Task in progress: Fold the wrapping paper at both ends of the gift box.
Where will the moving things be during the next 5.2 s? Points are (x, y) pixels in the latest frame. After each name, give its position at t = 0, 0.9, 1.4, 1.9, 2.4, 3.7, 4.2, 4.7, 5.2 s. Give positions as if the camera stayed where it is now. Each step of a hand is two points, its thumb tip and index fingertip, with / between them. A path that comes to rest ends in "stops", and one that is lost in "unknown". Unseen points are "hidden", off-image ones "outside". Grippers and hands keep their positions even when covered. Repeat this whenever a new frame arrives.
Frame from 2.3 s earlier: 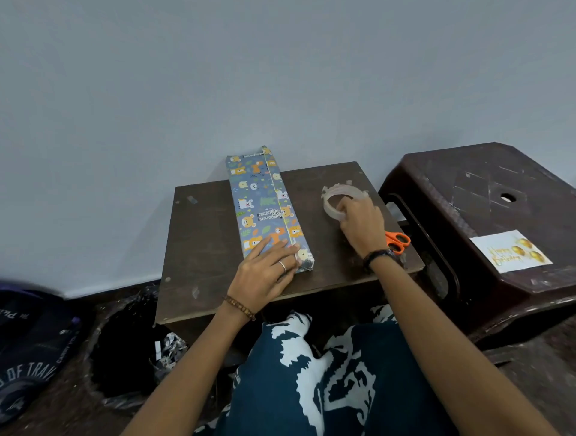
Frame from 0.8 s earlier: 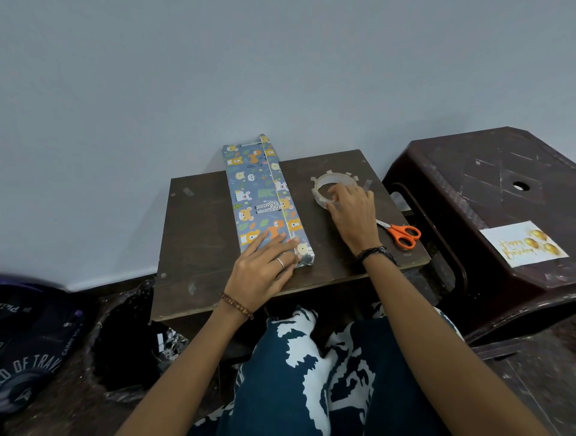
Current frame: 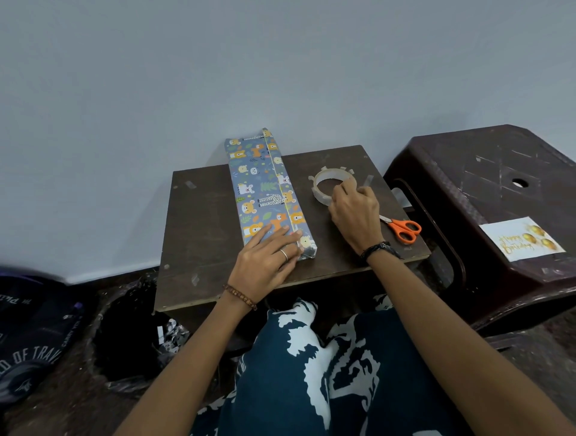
left hand: (296, 251)/(297, 248) (296, 249)/(297, 237) (295, 251)/(296, 231) (294, 251)/(296, 233) (296, 250)/(297, 232) (299, 251)/(299, 233) (298, 250)/(296, 233) (300, 251)/(297, 233) (297, 255)/(299, 220)
right hand: (339, 204)/(339, 209) (329, 241)/(331, 239) (306, 259)/(311, 258) (306, 253)/(311, 255) (305, 253)/(331, 231) (324, 204)/(327, 195) (342, 199)/(338, 192) (345, 208)/(344, 213) (307, 218)/(307, 203)

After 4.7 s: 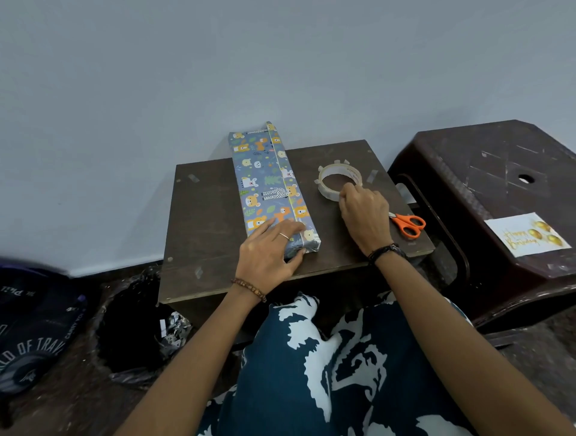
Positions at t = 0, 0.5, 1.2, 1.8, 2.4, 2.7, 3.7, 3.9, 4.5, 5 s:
gift box wrapped in blue patterned paper: (269, 183) (267, 184) (266, 193) (268, 184) (281, 165) (301, 142) (296, 156) (307, 155) stops
small piece of clear tape: hidden hidden hidden hidden (327, 157) (348, 12) outside (289, 8) (281, 26) (271, 36)
left hand: (303, 245)/(301, 226) (301, 248)/(303, 213) (259, 272)/(249, 261) (256, 238)/(259, 237) (267, 190)/(271, 189) (255, 101)/(259, 100) (266, 57)/(224, 22) (275, 55)/(233, 18) (276, 47)/(230, 16) (275, 44)/(223, 15)
right hand: (349, 202)/(348, 207) (311, 211)/(311, 196) (285, 246)/(285, 212) (277, 244)/(296, 202) (289, 190)/(330, 157) (283, 105)/(352, 23) outside (289, 5)/(292, 2) (291, 5)/(287, 27) (275, 15)/(278, 37)

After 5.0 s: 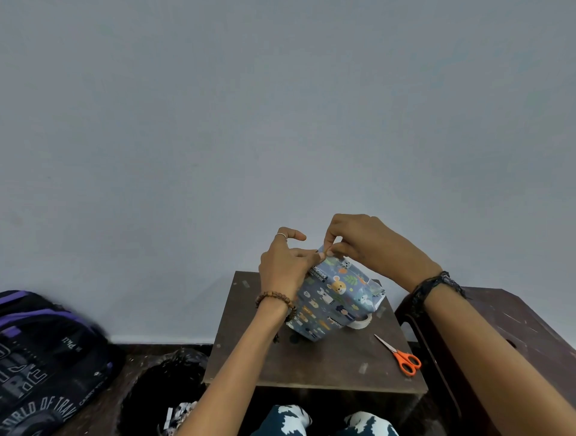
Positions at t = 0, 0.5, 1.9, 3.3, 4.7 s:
gift box wrapped in blue patterned paper: (332, 298) (331, 296) (332, 302) (334, 274) (305, 289)
left hand: (325, 253)/(305, 239) (333, 251)/(300, 230) (326, 264)/(308, 246) (307, 265)/(290, 273) (327, 236)/(313, 269)
right hand: (327, 245)/(327, 250) (322, 247)/(317, 242) (321, 249)/(316, 246) (343, 271)/(380, 222) (347, 290)/(395, 262)

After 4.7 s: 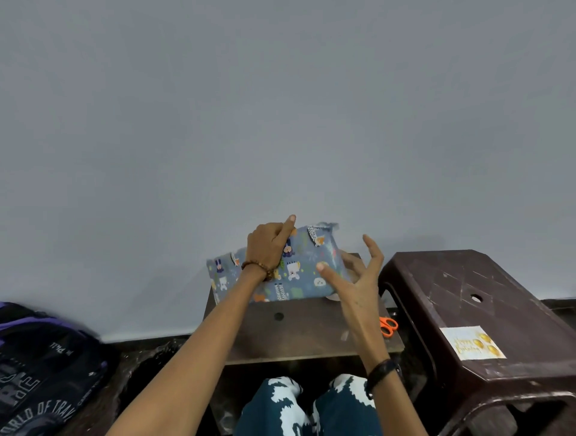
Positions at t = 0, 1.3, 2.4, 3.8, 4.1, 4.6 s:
gift box wrapped in blue patterned paper: (279, 268) (281, 299) (275, 291) stops
left hand: (295, 214)/(286, 248) (268, 311)/(275, 306) (267, 338)/(260, 312) (260, 345)/(253, 313) (266, 338)/(259, 327) (256, 346)/(261, 333)
right hand: (314, 263)/(360, 232) (314, 338)/(314, 304) (298, 330)/(307, 309) (313, 341)/(306, 318) (300, 331)/(307, 324) (312, 332)/(306, 324)

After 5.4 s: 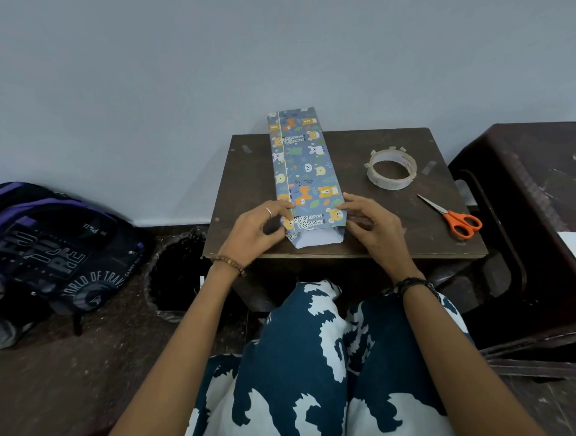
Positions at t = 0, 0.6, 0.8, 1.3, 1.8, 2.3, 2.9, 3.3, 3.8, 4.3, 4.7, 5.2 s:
gift box wrapped in blue patterned paper: (303, 171) (301, 171) (301, 171) (300, 169) (301, 170) (300, 170) (301, 166) (301, 164) (301, 165) (300, 160) (298, 159) (296, 157)
left hand: (283, 227)/(291, 218) (284, 223)/(290, 227) (284, 223)/(291, 226) (286, 226)/(291, 223) (283, 227)/(293, 222) (300, 244)/(291, 229) (297, 224)/(291, 227) (296, 223)/(293, 223) (295, 223)/(291, 213) (330, 215)/(322, 187) (332, 208)/(326, 183) (334, 205)/(326, 177)
right hand: (349, 221)/(338, 206) (348, 213)/(344, 214) (349, 214)/(343, 216) (338, 215)/(344, 208) (346, 218)/(336, 218) (343, 233)/(337, 225) (340, 219)/(341, 222) (342, 217)/(349, 208) (337, 220)/(334, 196) (343, 215)/(336, 194) (378, 180)/(372, 165) (374, 169)/(379, 165)

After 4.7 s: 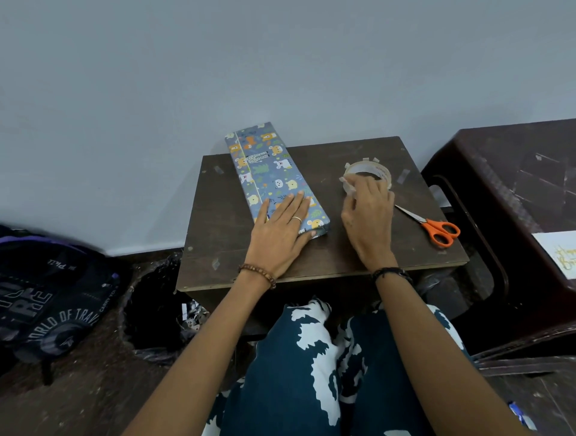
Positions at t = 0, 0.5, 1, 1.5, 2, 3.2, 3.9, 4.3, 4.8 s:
left hand: (311, 227)/(302, 201) (312, 223)/(302, 195) (312, 224)/(302, 196) (313, 225)/(301, 198) (313, 220)/(304, 187) (321, 224)/(303, 197) stops
right hand: (354, 195)/(347, 179) (349, 182)/(354, 178) (350, 194)/(346, 184) (343, 185)/(347, 187) (329, 233)/(334, 230) (322, 223)/(341, 205) (347, 198)/(351, 189) (366, 193)/(362, 194) (359, 192)/(361, 198)

